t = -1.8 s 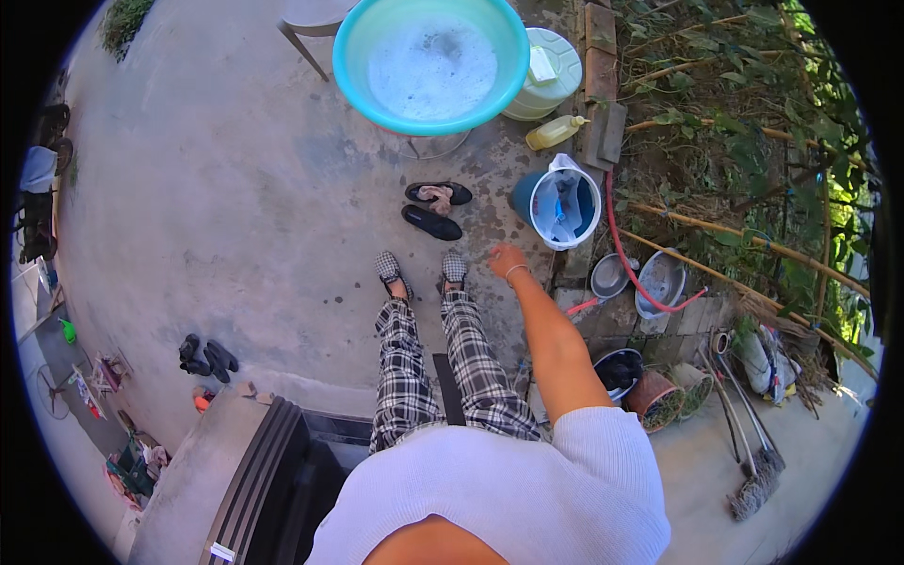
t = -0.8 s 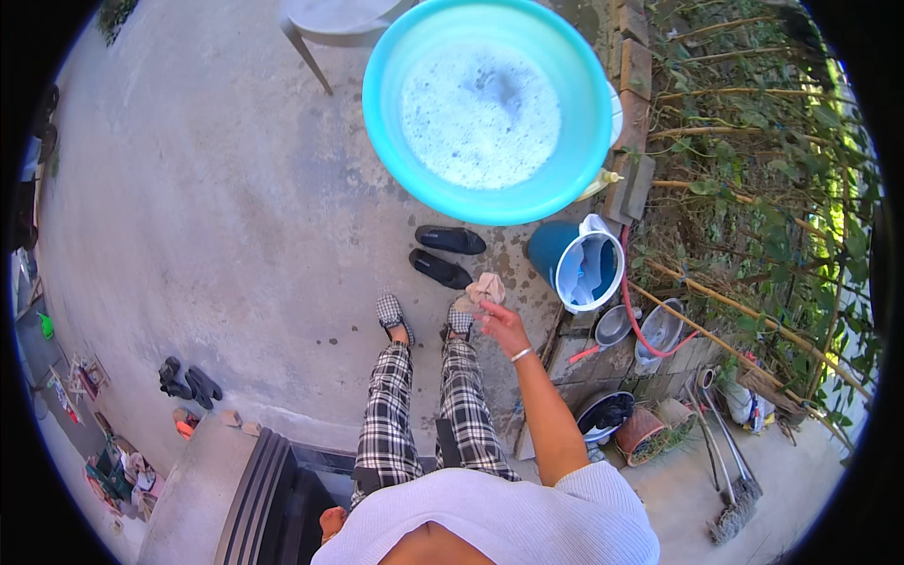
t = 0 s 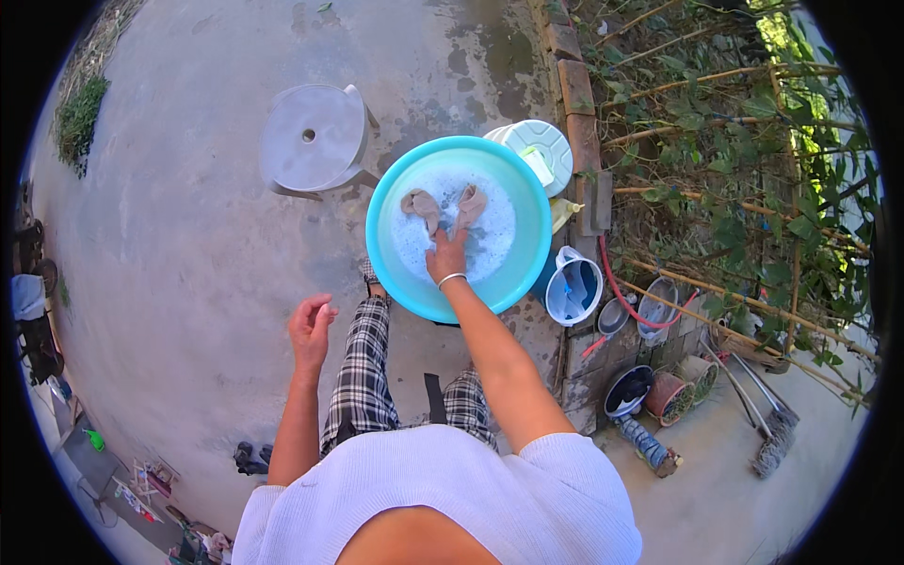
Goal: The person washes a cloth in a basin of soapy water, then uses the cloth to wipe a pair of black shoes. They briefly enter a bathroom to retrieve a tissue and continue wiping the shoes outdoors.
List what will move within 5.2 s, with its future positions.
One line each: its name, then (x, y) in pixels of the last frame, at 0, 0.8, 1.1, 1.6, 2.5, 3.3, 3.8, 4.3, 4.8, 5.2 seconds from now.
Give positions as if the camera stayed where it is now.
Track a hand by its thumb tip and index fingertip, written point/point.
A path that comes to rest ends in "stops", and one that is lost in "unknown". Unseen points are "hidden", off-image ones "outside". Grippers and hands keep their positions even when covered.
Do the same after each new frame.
beige cloth: (445, 208) (452, 219) (424, 230) hidden hidden hidden hidden hidden (448, 236) (442, 221)
left hand: (324, 306)/(327, 300) (426, 218)/(430, 229) (434, 221)/(449, 217) (456, 225)/(475, 220) (426, 203)/(443, 207) (418, 201)/(433, 202) (447, 224)/(467, 215) (438, 186)/(436, 221) (460, 237)/(462, 230) (429, 215)/(423, 208)
right hand: (433, 250)/(443, 232) (435, 236)/(439, 242) (428, 222)/(435, 227) (463, 212)/(475, 207) (409, 250)/(447, 219) (438, 215)/(464, 209) (430, 222)/(472, 199) (525, 256)/(511, 243) (444, 235)/(449, 226) (455, 217)/(477, 217)

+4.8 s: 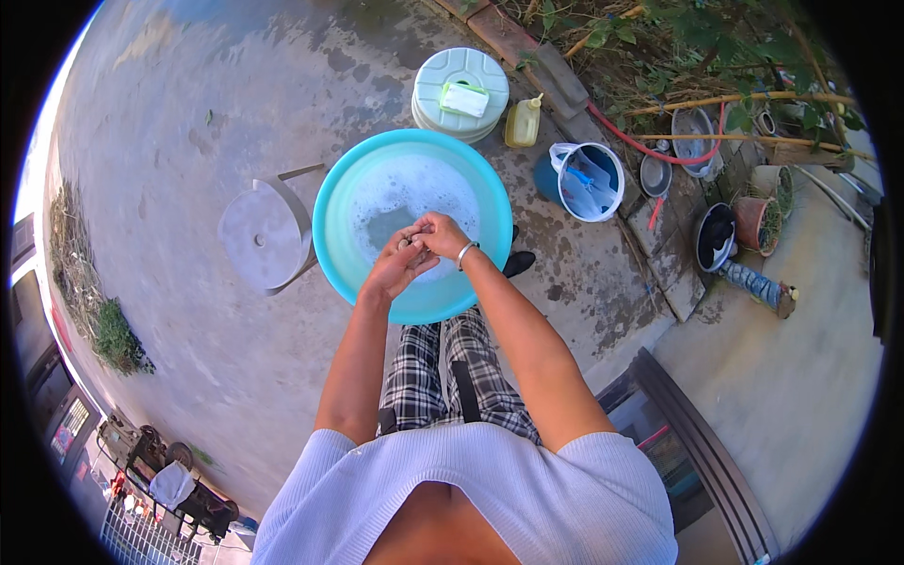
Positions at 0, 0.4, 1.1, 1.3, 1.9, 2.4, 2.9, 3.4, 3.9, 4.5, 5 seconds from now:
beige cloth: (411, 240) (406, 224) (406, 228) (391, 233) (411, 231) (378, 242) (392, 234) (414, 231) (391, 241) (388, 241) (401, 224)
left hand: (417, 237)/(420, 225) (392, 227)/(386, 222) (385, 229)/(391, 229) (375, 230)/(394, 226) (385, 236)/(392, 236) (379, 238)/(400, 235) (379, 236)/(397, 230) (384, 232)/(399, 233) (382, 242)/(398, 230) (378, 235)/(395, 227) (374, 232)/(383, 227)
right hand: (412, 237)/(413, 224) (415, 211)/(433, 196) (421, 211)/(430, 198) (389, 235)/(399, 237) (425, 205)/(441, 193) (378, 248)/(389, 249) (388, 242)/(401, 242) (421, 193)/(431, 191) (378, 255)/(389, 257) (382, 256)/(390, 252) (408, 207)/(417, 201)

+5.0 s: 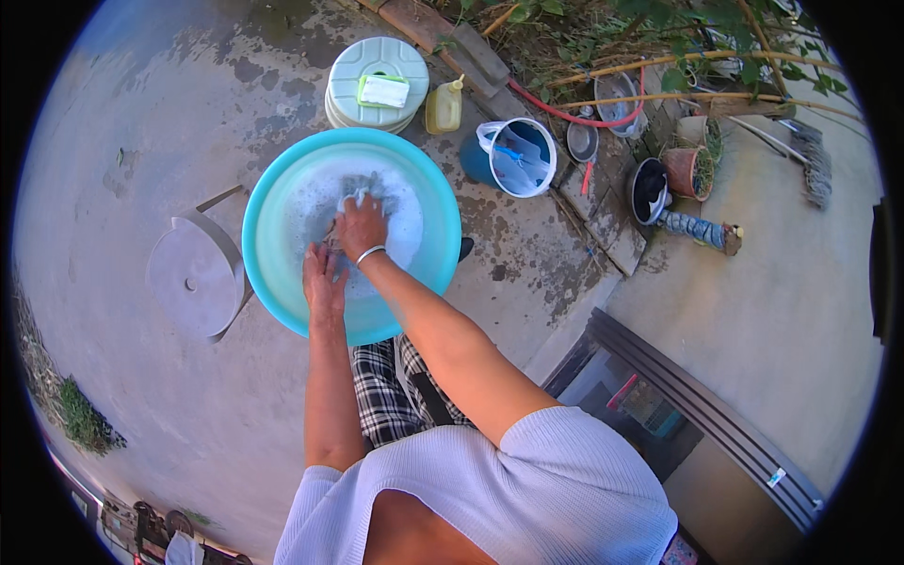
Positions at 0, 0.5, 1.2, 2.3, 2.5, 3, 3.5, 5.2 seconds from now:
beige cloth: (333, 237) (300, 256) hidden (385, 203) (498, 156) (661, 166) (668, 175) (630, 177)
left hand: (306, 252)/(315, 244) (289, 245)/(305, 245) (265, 201)/(280, 229) (405, 192)/(429, 206) (526, 147)/(540, 151) (672, 153)/(681, 163) (684, 160)/(687, 174) (652, 198)/(651, 190)
right hand: (338, 218)/(346, 209) (312, 318)/(312, 302) (616, 381)/(618, 380) (608, 368)/(606, 366) (580, 386)/(579, 388) (598, 375)/(596, 376) (617, 369)/(615, 369) (647, 223)/(647, 221)

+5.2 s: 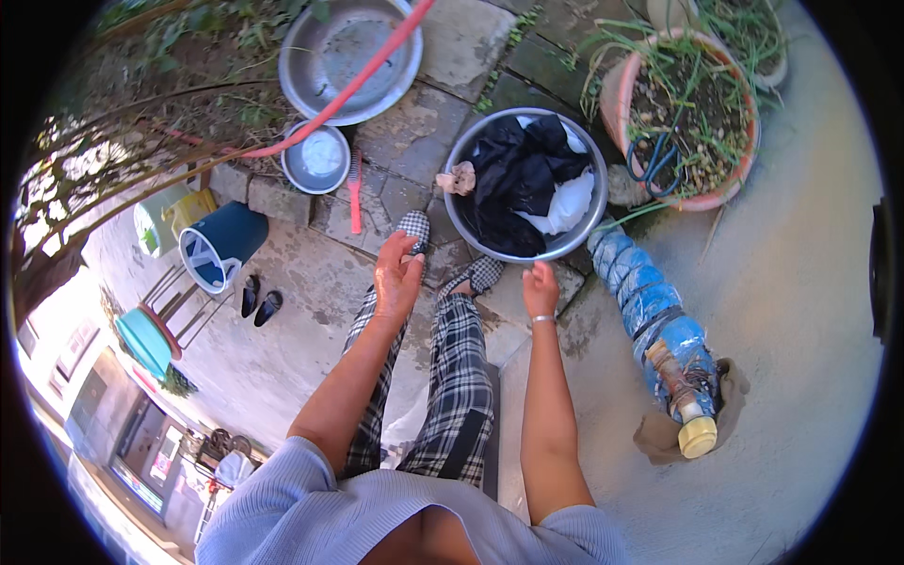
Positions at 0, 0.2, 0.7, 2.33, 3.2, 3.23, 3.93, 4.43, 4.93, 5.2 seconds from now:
pair of black shoes: (260, 301) (260, 301) (260, 301) (260, 301) (260, 301) (260, 301) (260, 301) (260, 301) (265, 309) (251, 329)
left hand: (418, 256)/(413, 236) (315, 304)/(311, 294) (324, 439)/(327, 436) (277, 483)/(284, 476) (247, 447)/(252, 446) (244, 445)/(250, 443) (249, 395)/(251, 394) (261, 338)/(253, 329) (259, 330)/(260, 330) (249, 345)/(251, 344)
right hand: (523, 271)/(534, 261) (533, 351)/(533, 350) (579, 357)/(579, 349) (155, 279)/(160, 277) (221, 385)/(226, 380) (225, 389)/(230, 384) (264, 381)/(271, 374) (300, 384)/(307, 380) (314, 394)/(321, 390) (308, 397)/(314, 392)

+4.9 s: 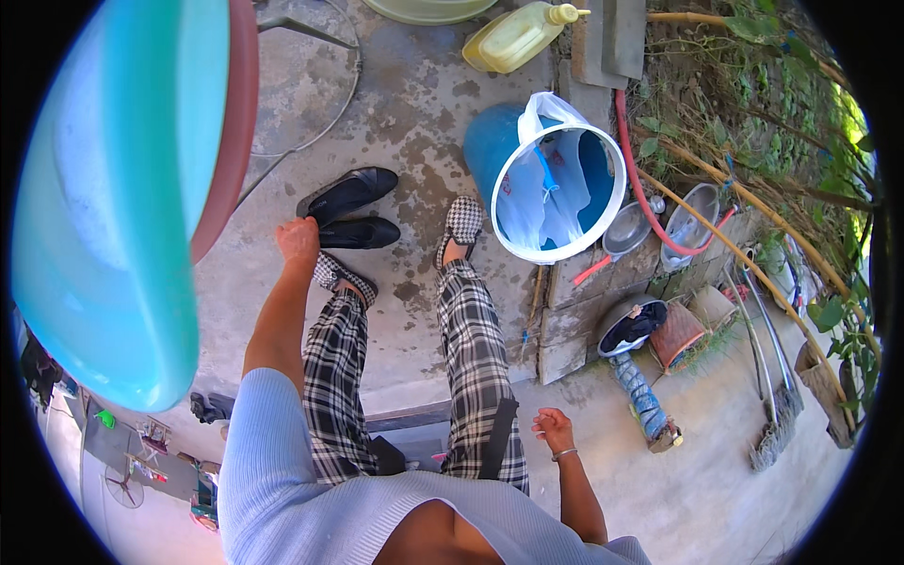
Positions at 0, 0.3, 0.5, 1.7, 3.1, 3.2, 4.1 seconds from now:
pair of black shoes: (350, 212) (337, 241) (356, 294) (233, 504) outside outside (428, 435)
left hand: (305, 230)/(306, 230) (320, 267)/(323, 267) (323, 329)/(321, 320) (187, 542)/(169, 517) outside outside (333, 515)/(310, 498)
right hand: (542, 417)/(539, 412) (536, 420)/(534, 415) (541, 423)/(539, 415) (609, 368)/(602, 367) (596, 371)/(587, 373) (601, 368)/(594, 369) (507, 471)/(505, 466)

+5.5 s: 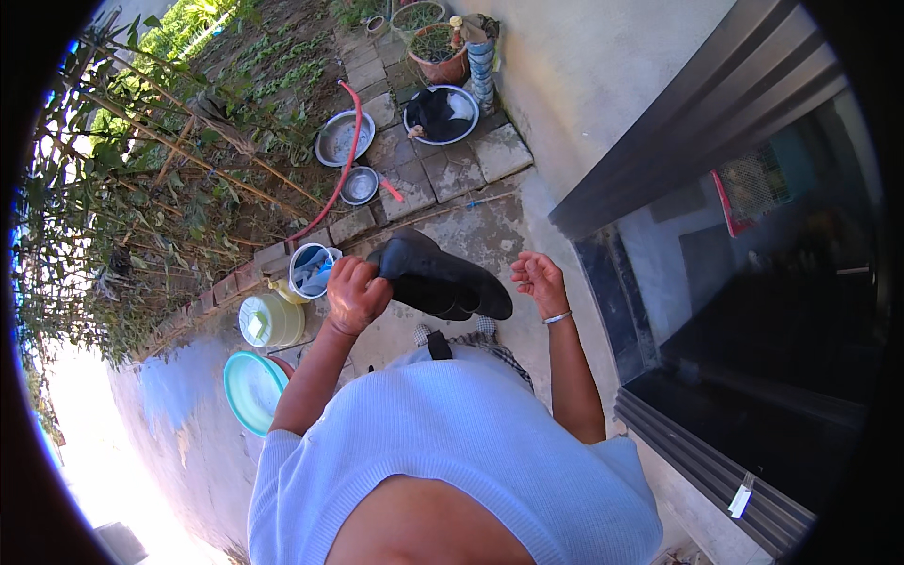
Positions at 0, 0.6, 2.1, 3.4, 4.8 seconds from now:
pair of black shoes: (439, 280) (425, 284) (422, 292) (412, 292) (413, 286)
left hand: (385, 283)/(379, 283) (371, 273)/(364, 276) (353, 284)/(346, 283) (340, 280)/(338, 282) (344, 280)/(340, 285)
right hand: (528, 260)/(521, 257) (488, 300)/(483, 278) (483, 346)/(489, 305) (462, 330)/(469, 283) (467, 322)/(471, 284)

